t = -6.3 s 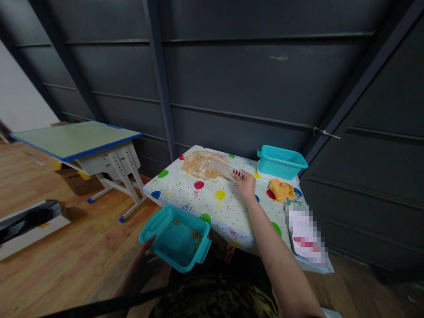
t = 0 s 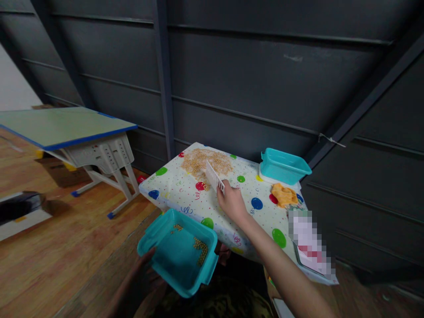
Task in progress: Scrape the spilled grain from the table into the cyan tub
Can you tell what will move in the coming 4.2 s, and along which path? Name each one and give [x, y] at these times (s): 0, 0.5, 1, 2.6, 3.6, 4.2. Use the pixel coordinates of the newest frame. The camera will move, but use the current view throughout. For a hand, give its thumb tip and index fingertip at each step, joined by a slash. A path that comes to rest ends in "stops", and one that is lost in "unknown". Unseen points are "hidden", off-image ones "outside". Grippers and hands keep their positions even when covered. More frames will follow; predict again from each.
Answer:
white slotted plastic scraper: [213, 177] [206, 176] [205, 175] [212, 177] [225, 200] [220, 205]
right hand: [220, 189]/[219, 187] [214, 184]/[212, 182] [215, 183]/[211, 181] [221, 184]/[220, 183] [234, 213]/[234, 209] [235, 215]/[230, 218]

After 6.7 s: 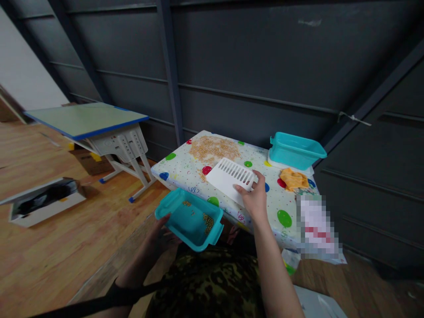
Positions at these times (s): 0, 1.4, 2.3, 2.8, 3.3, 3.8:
cyan plastic tub: [190, 219] [185, 216] [186, 217] [185, 216] stops
white slotted plastic scraper: [231, 179] [222, 176] [216, 185] [226, 160] [222, 163] [215, 168]
right hand: [236, 184]/[251, 171] [229, 180]/[241, 167] [225, 189]/[238, 174] [232, 164]/[243, 152] [227, 167]/[239, 155] [220, 173]/[233, 160]

